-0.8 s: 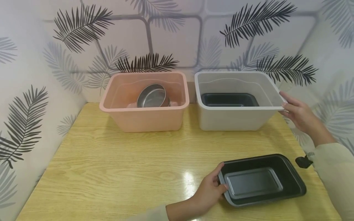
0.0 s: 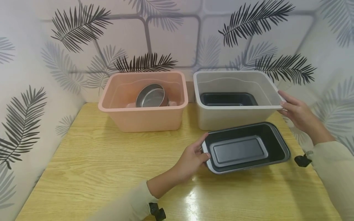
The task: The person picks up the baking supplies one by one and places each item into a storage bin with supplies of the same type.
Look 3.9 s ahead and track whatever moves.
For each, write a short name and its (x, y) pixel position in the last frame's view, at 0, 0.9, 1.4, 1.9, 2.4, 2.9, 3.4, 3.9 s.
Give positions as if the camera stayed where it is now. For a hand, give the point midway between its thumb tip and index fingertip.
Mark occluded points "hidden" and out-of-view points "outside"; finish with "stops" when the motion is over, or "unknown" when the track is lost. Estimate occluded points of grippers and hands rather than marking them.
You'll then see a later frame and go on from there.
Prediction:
dark rectangular loaf pan: (246, 148) (251, 108) (250, 96) (246, 88) (236, 92) (233, 95) (230, 98) (230, 100)
left hand: (207, 140) (210, 103) (213, 91) (213, 83) (211, 84) (214, 87) (213, 87) (217, 84)

